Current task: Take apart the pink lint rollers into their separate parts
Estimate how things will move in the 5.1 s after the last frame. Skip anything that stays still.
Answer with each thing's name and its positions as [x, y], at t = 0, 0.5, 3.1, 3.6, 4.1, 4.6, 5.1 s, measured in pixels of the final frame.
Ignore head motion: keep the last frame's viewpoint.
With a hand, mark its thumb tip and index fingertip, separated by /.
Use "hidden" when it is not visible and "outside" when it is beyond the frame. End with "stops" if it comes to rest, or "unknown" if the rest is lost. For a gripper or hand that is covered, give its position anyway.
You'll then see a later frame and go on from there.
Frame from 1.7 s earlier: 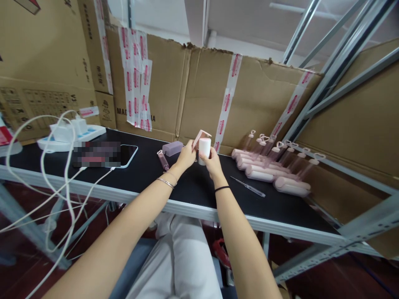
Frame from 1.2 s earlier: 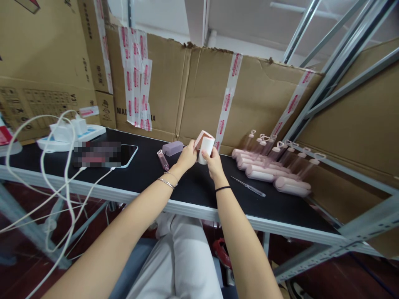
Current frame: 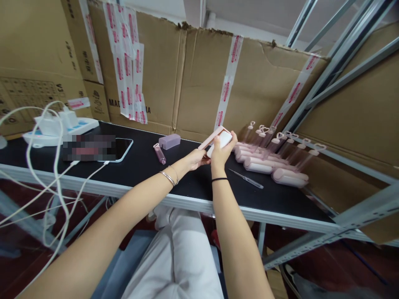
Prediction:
pink roller frame: [211, 138] [219, 138] hidden [198, 146] stops
white lint roll: [220, 143] [226, 143] hidden [190, 148] stops
pink roller handle with loop: [160, 154] [160, 154] [224, 141] [222, 143] [222, 140] [223, 143] [222, 144]
left hand: [207, 156]/[212, 151] [211, 145]/[215, 156] unknown
right hand: [219, 138]/[231, 131] [226, 138]/[237, 136] [211, 135]/[212, 140] [210, 136]/[211, 140] [205, 142]/[211, 138] [207, 143]/[214, 143] [206, 143]/[212, 143]

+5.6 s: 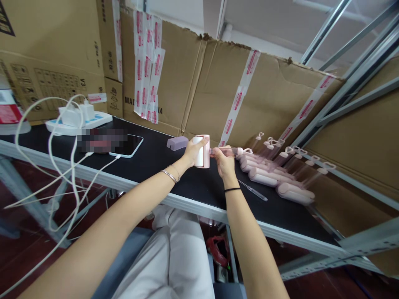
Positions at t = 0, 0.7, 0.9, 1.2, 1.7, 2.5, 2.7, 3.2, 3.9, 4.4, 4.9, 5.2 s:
pink roller frame: [206, 151] [216, 154] [221, 153] [220, 154] [226, 152] [220, 157] [247, 157] [265, 178] [268, 180] stops
white lint roll: [198, 152] [209, 154] [214, 151] [213, 153] [218, 148] [216, 162] [242, 162] [263, 182] [266, 184] stops
pink roller handle with loop: [230, 152] [231, 156] [234, 158] [234, 157] [239, 159] [241, 146] [276, 147] [283, 166] stops
translucent purple roller cover: [178, 143] [182, 143] [195, 140] [214, 146] [216, 147] [214, 163] [240, 163] [262, 184] [265, 186] stops
pink roller frame with looped handle: [297, 189] [297, 189] [297, 189] [297, 189] [297, 189] [297, 189] [297, 189] [297, 189] [295, 189] [319, 165] [212, 145] [225, 150]
white lint roll: [295, 194] [295, 194] [295, 194] [295, 194] [295, 194] [295, 194] [295, 194] [295, 194] [292, 193] [308, 166] [205, 145] [218, 149]
translucent purple roller cover: [294, 195] [294, 195] [294, 195] [294, 195] [294, 195] [294, 195] [294, 195] [294, 195] [291, 194] [304, 167] [203, 144] [192, 135]
left hand: [209, 137]/[204, 139] [185, 150]/[178, 139] [194, 140]/[191, 140] [211, 151]/[209, 141] [211, 150]/[209, 143] [211, 177]/[209, 164] [210, 176]/[209, 166] [209, 176]/[210, 167] [209, 175]/[209, 166] [215, 174]/[213, 169] [210, 145]/[204, 140] [196, 145]/[188, 133]
right hand: [215, 148]/[219, 150] [232, 147]/[229, 153] [237, 153]/[233, 156] [237, 150]/[233, 156] [241, 153]/[236, 158] [233, 146]/[236, 149] [261, 149]/[264, 150] [273, 171]/[278, 168] [296, 181]/[305, 185] [358, 147]/[359, 153] [223, 136]/[222, 143] [235, 143]/[234, 150]

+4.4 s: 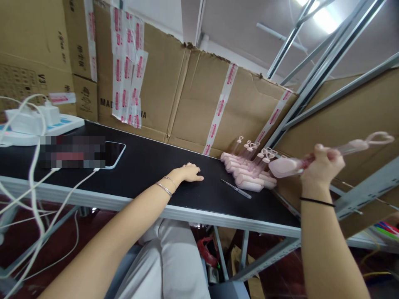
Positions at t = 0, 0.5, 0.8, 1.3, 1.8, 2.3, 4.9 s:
pink roller frame with looped handle: [293, 166] [204, 151] [216, 156] [207, 153] [205, 142] [211, 149] [205, 164]
white lint roll: [285, 168] [196, 151] [208, 155] [198, 153] [206, 148] [212, 153] [184, 157]
translucent purple roller cover: [282, 169] [194, 151] [181, 142] [164, 154] stops
left hand: [206, 179]/[203, 174] [199, 151]/[192, 146] [184, 151]/[175, 139] [193, 145]/[191, 139] [195, 149]/[190, 141] [202, 167]/[202, 151] [183, 165]/[180, 156]
right hand: [314, 149]/[315, 154] [211, 142]/[210, 149] [221, 148]/[220, 154] [211, 147]/[211, 150] [206, 146]/[203, 148] [205, 148]/[205, 148] [211, 159]/[212, 152]

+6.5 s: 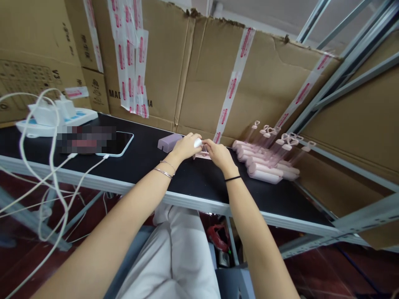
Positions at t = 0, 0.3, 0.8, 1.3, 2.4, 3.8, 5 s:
white lint roll: [196, 143] [198, 145] [199, 143] [197, 144] [185, 139] [193, 130] [184, 139]
thin clear-handled screwdriver: [212, 149] [219, 151] [219, 152] [218, 151] [208, 148] [219, 148] [226, 158]
left hand: [201, 147]/[201, 139] [201, 150]/[202, 142] [202, 147]/[203, 136] [200, 148]/[201, 137] [183, 130]/[182, 132] [202, 139]/[199, 137] [188, 147]/[183, 138]
right hand: [206, 146]/[203, 144] [207, 148]/[203, 148] [208, 146]/[204, 145] [207, 146]/[202, 144] [200, 147]/[194, 144] [205, 146]/[201, 146] [216, 159]/[214, 159]

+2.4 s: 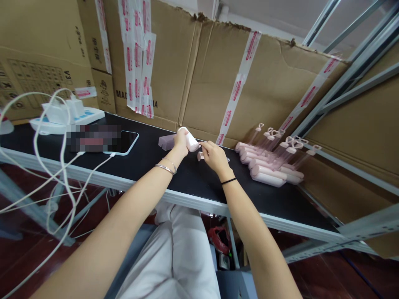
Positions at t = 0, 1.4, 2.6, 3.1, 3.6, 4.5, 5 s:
pink roller frame with looped handle: [201, 156] [201, 156] [201, 156] [201, 156] [231, 161] [204, 142] [206, 143]
white lint roll: [188, 140] [203, 124] [192, 139] [181, 137] stops
thin clear-handled screwdriver: [212, 149] [222, 150] [229, 159] [232, 161] [238, 160] [214, 153] [214, 154]
left hand: [187, 130]/[185, 133] [205, 140]/[203, 138] [192, 147]/[186, 138] [201, 152]/[203, 152] [213, 159]/[206, 157] [205, 142]/[204, 151] [207, 141]/[204, 151]
right hand: [203, 148]/[198, 145] [208, 147]/[205, 147] [218, 160]/[216, 160] [222, 163]/[219, 163] [233, 157]/[228, 155] [216, 154]/[213, 155] [213, 153]/[214, 156]

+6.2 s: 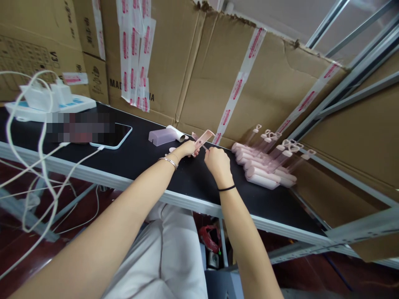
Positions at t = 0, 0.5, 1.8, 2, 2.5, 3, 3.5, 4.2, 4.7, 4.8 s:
pink roller frame with looped handle: [203, 140] [201, 140] [196, 125] [194, 123] [191, 119] [195, 122] [198, 130] [201, 138] stops
thin clear-handled screwdriver: [209, 152] [210, 150] [223, 141] [223, 141] [223, 141] [223, 141] [223, 141] [215, 149] stops
right hand: [208, 151]/[209, 155] [211, 151]/[211, 154] [226, 145]/[222, 146] [226, 145]/[222, 146] [226, 145]/[222, 146] [226, 144]/[223, 146] [226, 144]/[222, 145] [214, 151]/[212, 151] [213, 152]/[212, 155] [212, 152]/[212, 155]

